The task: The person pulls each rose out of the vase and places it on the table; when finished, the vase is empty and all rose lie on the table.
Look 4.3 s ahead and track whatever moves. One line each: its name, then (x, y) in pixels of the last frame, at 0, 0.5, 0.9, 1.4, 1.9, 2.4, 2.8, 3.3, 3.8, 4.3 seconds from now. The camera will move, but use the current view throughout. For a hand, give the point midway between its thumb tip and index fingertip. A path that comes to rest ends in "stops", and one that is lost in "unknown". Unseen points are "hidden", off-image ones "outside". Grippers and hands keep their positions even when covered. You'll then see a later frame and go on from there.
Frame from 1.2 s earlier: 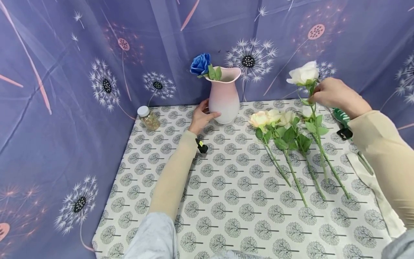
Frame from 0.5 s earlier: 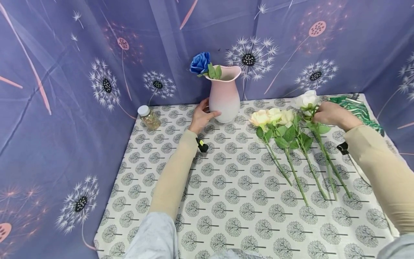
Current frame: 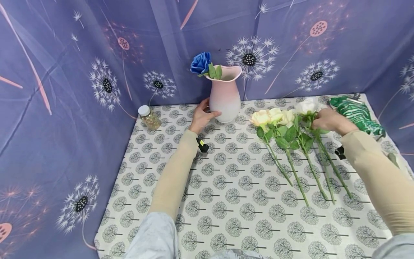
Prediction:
right hand: (319, 129) (314, 129) (311, 126) (314, 120) (299, 108) (256, 90) (228, 75) (215, 75) (214, 76) (208, 76)

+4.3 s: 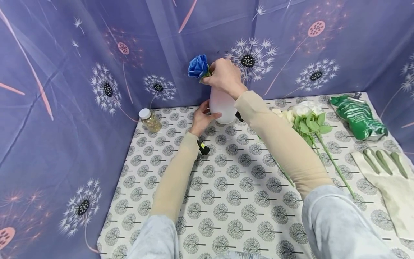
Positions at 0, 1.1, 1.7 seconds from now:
blue rose: (202, 68) (213, 52) (229, 39)
right hand: (207, 78) (217, 62) (229, 47)

